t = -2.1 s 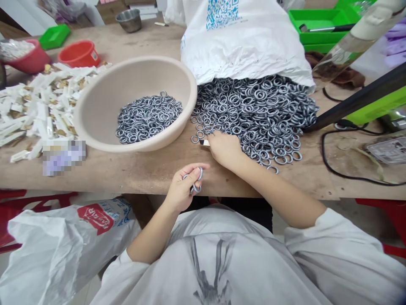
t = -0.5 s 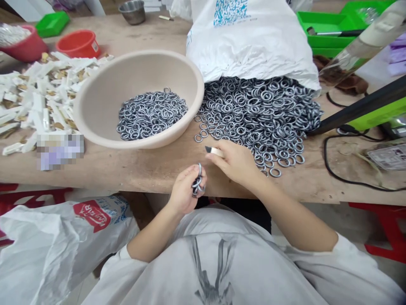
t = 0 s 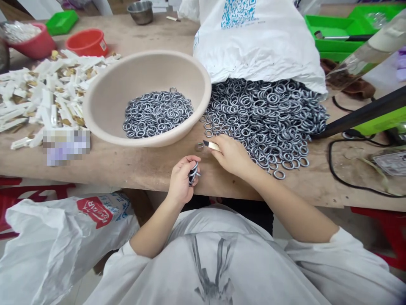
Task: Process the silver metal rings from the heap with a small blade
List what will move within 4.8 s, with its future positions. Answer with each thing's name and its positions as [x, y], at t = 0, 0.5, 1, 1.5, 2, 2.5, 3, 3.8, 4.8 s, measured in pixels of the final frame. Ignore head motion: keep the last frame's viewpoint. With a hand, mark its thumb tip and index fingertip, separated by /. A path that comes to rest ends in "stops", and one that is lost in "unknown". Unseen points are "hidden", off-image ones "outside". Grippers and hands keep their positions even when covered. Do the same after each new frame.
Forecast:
small blade with white handle: [211, 146] [201, 150] [241, 163] [238, 169] [226, 174] [234, 156] [232, 139] [233, 167] [230, 141]
bunch of silver rings: [193, 174] [140, 95] hidden hidden hidden hidden hidden hidden hidden
bunch of silver rings: hidden hidden [230, 168] [226, 167] [222, 167] [219, 172] [206, 167] [220, 167] [216, 178]
left hand: [198, 161]/[196, 160] [169, 103]/[159, 84] [226, 166]/[238, 162] [228, 161]/[222, 175] [228, 162]/[217, 174] [225, 169]/[218, 182] [211, 162]/[212, 161] [223, 162]/[219, 175] [224, 170]/[220, 182]
right hand: [209, 148]/[210, 144] [202, 151]/[204, 152] [230, 166]/[228, 174] [227, 173]/[228, 165] [231, 179]/[230, 182] [227, 157]/[230, 161] [228, 141]/[232, 145] [224, 162]/[221, 161] [225, 144]/[234, 144]

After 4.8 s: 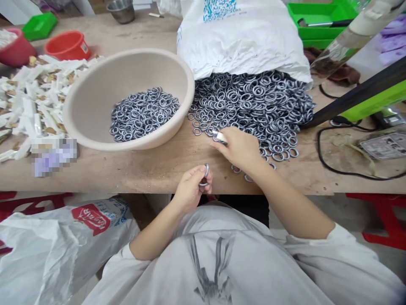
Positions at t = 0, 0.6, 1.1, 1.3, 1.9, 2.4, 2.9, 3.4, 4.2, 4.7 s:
small blade with white handle: [219, 137] [217, 155] [216, 168] [214, 169] [214, 131] [222, 146] [221, 158] [212, 170] [193, 134] [220, 151]
bunch of silver rings: [205, 176] [204, 181] [205, 180] [206, 180] [195, 178] [197, 166] [209, 176] [206, 177] [184, 175] [205, 175]
silver ring: hidden hidden hidden hidden [208, 132] [207, 149] [213, 159] [209, 161] [186, 164] hidden
left hand: [211, 167]/[209, 179] [209, 157]/[212, 175] [214, 158]/[207, 172] [214, 160]/[207, 172] [201, 163]/[202, 169] [198, 155]/[201, 155] [215, 159]/[213, 172] [209, 157]/[207, 176] [186, 159]/[193, 157] [209, 158]/[208, 172]
right hand: [214, 141]/[223, 140] [212, 159]/[217, 169] [214, 166]/[219, 171] [212, 172]/[224, 179] [212, 138]/[217, 133] [208, 146]/[218, 152] [210, 159]/[215, 162] [211, 172]/[218, 178] [197, 134]/[198, 131] [208, 152]/[214, 159]

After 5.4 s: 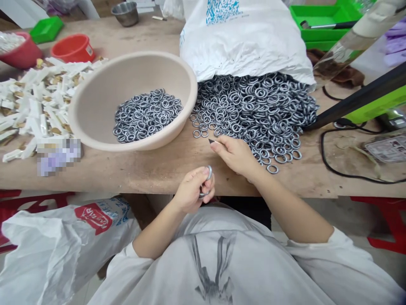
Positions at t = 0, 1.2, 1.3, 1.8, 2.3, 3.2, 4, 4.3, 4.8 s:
small blade with white handle: [214, 143] [227, 164] [229, 161] [213, 171] [202, 133] [220, 143] [220, 161] [233, 165] [221, 170]
bunch of silver rings: [206, 184] [216, 173] [215, 173] [209, 176] [187, 174] [196, 171] [208, 180] [213, 181] [211, 183]
silver ring: hidden hidden hidden hidden hidden [211, 139] [211, 158] [219, 164] [216, 164]
left hand: [212, 170]/[208, 185] [214, 158]/[215, 174] [215, 156]/[214, 172] [213, 155]/[208, 170] [186, 155]/[186, 170] [204, 155]/[201, 159] [214, 158]/[210, 166] [220, 161]/[217, 172] [222, 162]/[214, 174]
right hand: [209, 145]/[218, 151] [215, 170]/[216, 162] [222, 163]/[220, 162] [212, 173]/[219, 178] [204, 136]/[207, 131] [215, 147]/[219, 145] [212, 162]/[214, 167] [218, 169]/[219, 162] [219, 175]/[225, 179]

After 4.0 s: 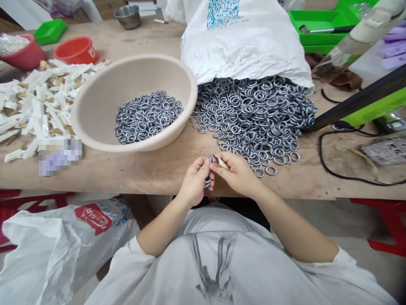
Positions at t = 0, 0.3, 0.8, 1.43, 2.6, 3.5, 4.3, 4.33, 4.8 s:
small blade with white handle: [220, 162] [232, 166] [221, 171] [220, 167] hidden [231, 151] [228, 157] [231, 155] [227, 165]
bunch of silver rings: [207, 180] [213, 182] [211, 184] [203, 194] hidden hidden hidden hidden hidden
silver ring: [211, 159] [219, 165] [216, 166] [213, 170] hidden hidden hidden hidden hidden
bunch of silver rings: hidden hidden hidden hidden [230, 114] [218, 148] [218, 160] stops
left hand: [214, 159]/[210, 167] [220, 162]/[216, 173] [221, 163]/[214, 175] [217, 172]/[211, 184] [229, 117]/[233, 115] [219, 151]/[216, 141] [225, 158]/[217, 157] [226, 158]/[217, 158] [222, 156]/[216, 156]
right hand: [212, 163]/[214, 168] [218, 170]/[219, 163] [219, 176]/[224, 180] [206, 172]/[214, 171] unknown

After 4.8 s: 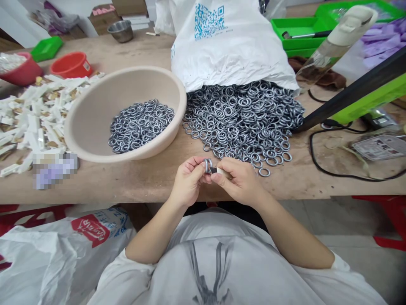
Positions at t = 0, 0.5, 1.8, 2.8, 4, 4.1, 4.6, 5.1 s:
small blade with white handle: [216, 170] [215, 174] [225, 164] [222, 162] [212, 143] [213, 147] [223, 155] [219, 165]
bunch of silver rings: [207, 166] [210, 167] [208, 173] [211, 184] [185, 174] [187, 174] [196, 171] [207, 168]
left hand: [211, 162]/[207, 162] [214, 165]/[209, 162] [212, 171]/[213, 174] [217, 177]/[209, 188] [192, 154]/[191, 156] [197, 155]/[197, 156] [203, 160]/[206, 171] [210, 164]/[212, 168]
right hand: [212, 174]/[224, 181] [211, 176]/[222, 184] [209, 172]/[210, 166] [219, 166]/[232, 178] [206, 148]/[211, 150] [203, 151]/[211, 157] [207, 157]/[211, 164] [210, 169]/[205, 167]

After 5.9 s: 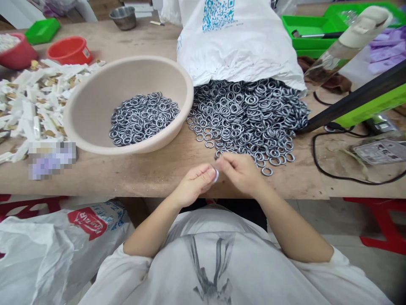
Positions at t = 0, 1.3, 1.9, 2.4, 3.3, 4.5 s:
small blade with white handle: [219, 157] [219, 161] [209, 170] [206, 137] [195, 138] [209, 139]
bunch of silver rings: [216, 175] [206, 171] [207, 166] [188, 170] [176, 162] [194, 175]
left hand: [215, 169]/[208, 180] [213, 158]/[209, 170] [210, 158]/[203, 172] [193, 160]/[195, 170] [188, 154]/[186, 158] [199, 166]/[203, 170]
right hand: [217, 159]/[229, 172] [211, 159]/[210, 160] [206, 169]/[219, 179] [202, 141]/[209, 141] [199, 139]/[200, 137] [206, 144]/[211, 138]

